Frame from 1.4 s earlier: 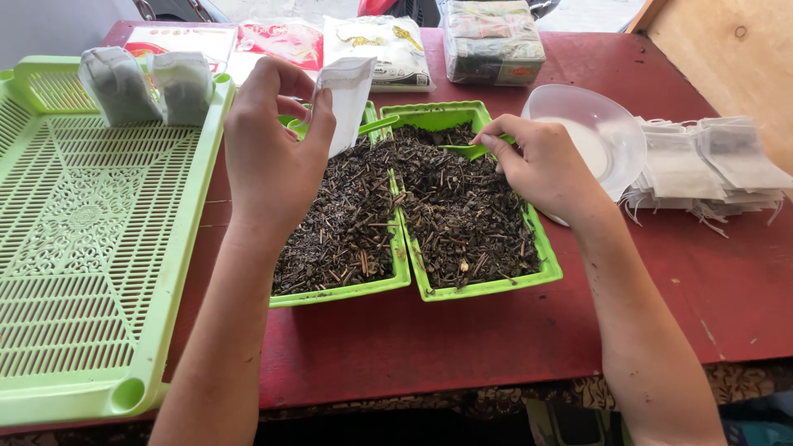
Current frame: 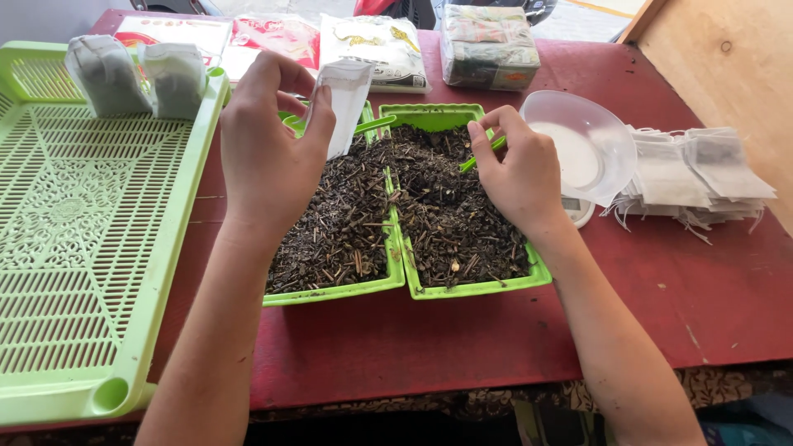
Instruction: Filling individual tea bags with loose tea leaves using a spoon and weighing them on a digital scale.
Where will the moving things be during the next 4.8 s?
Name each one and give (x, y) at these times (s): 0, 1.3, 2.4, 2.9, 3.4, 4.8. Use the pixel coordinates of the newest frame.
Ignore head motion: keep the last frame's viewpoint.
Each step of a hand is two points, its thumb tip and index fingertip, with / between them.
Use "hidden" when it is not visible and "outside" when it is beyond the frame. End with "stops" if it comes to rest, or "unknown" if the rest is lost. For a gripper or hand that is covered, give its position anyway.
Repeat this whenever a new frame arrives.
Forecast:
green plastic spoon: (477, 157) (480, 158) (489, 143) (484, 140) (478, 146) (456, 140)
white drawstring tea bag: (346, 105) (367, 112) (381, 134) (389, 142) (392, 150) (388, 151)
left hand: (326, 89)/(308, 97) (347, 99)/(337, 105) (363, 143)/(378, 141) (376, 155)/(389, 156) (383, 156)/(391, 157) (394, 154)/(396, 150)
right hand: (473, 127)/(484, 137) (494, 119)/(482, 152) (542, 92)/(523, 123) (541, 89)/(521, 122) (527, 94)/(505, 131) (495, 105)/(486, 121)

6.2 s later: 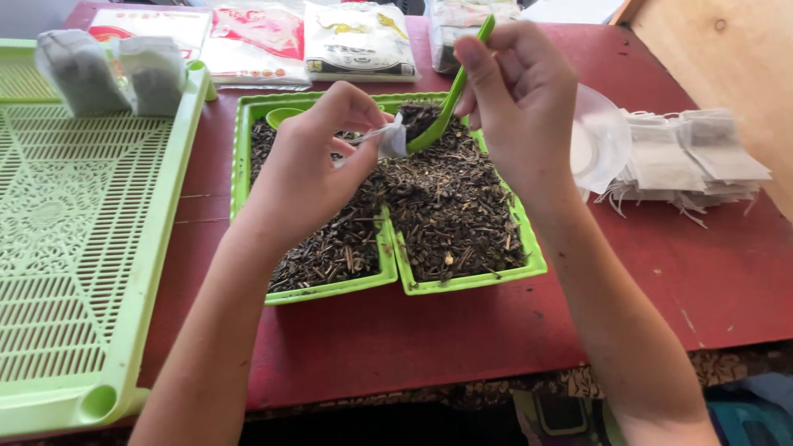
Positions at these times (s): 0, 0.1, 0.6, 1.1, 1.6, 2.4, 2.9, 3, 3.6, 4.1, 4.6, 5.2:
green plastic spoon: (442, 121) (441, 109) (438, 106) (450, 84) (442, 84) (446, 88) (436, 111) (436, 107) (459, 65) (447, 53) (422, 69) (426, 66)
white drawstring tea bag: (384, 140) (382, 136) (377, 141) (381, 138) (386, 139) (390, 143) (397, 158) (393, 157) (393, 143) (388, 136) (380, 142) (381, 146)
left hand: (386, 138)/(376, 126) (383, 134)/(372, 124) (382, 131)/(366, 128) (376, 127)/(361, 123) (383, 131)/(369, 127) (389, 131)/(371, 131) (401, 128)/(390, 129) (399, 125)/(390, 126) (392, 119)/(378, 122) (381, 114)/(352, 117) (377, 122)/(352, 124) (372, 120)/(346, 124)
right hand: (464, 44)/(468, 61) (461, 21)/(461, 42) (457, 8)/(456, 37) (476, 12)/(470, 26) (447, 25)/(454, 37) (443, 33)/(458, 45) outside/(475, 72) outside/(486, 65) outside/(512, 55) outside/(476, 38) (423, 40)/(428, 27) (452, 64)/(455, 45)

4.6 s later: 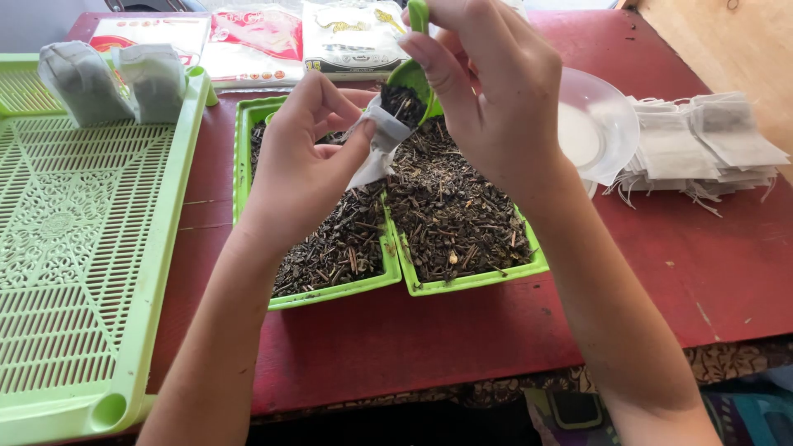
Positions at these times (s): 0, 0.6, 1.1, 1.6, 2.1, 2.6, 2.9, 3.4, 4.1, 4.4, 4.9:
green plastic spoon: (415, 68) (418, 64) (421, 60) (432, 54) (427, 55) (413, 58) (403, 51) (434, 43) (463, 91) (432, 128) (428, 159)
white drawstring tea bag: (377, 144) (378, 147) (376, 144) (377, 138) (355, 129) (363, 137) (361, 128) (362, 128) (358, 128) (355, 127) (353, 119)
left hand: (373, 123)/(348, 126) (368, 121)/(341, 126) (368, 119)/(339, 123) (362, 109)/(339, 114) (343, 90)/(318, 94) (355, 99)/(331, 104) (341, 92)/(316, 96) (342, 90)/(318, 94) (339, 89)/(315, 92) stops
right hand: (414, 38)/(419, 24) (445, 61)/(448, 42) (460, 47)/(462, 37) (487, 51)/(492, 43) (485, 57)/(486, 38) (459, 68)/(465, 52) (453, 66)/(456, 48) (499, 8)/(501, 23) (474, 53)/(491, 66) (432, 129)/(462, 130) (426, 116)/(408, 123)

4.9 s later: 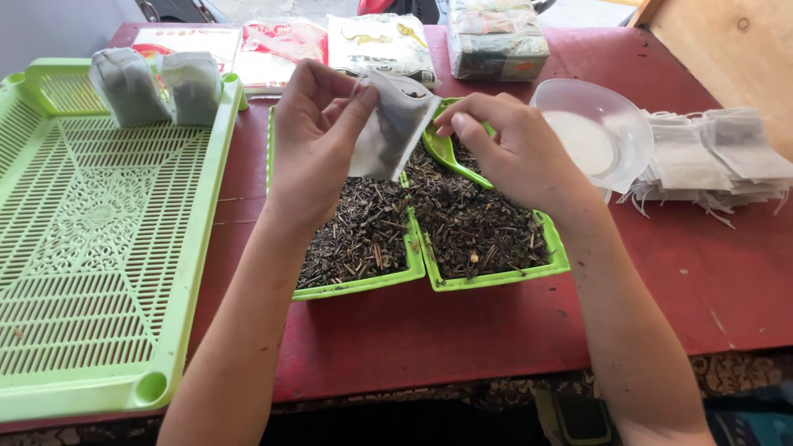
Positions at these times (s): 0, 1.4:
white drawstring tea bag: (390, 125) (431, 121)
left hand: (378, 95)/(358, 95) (376, 111)/(392, 79)
right hand: (457, 125)/(438, 130) (471, 94)/(479, 99)

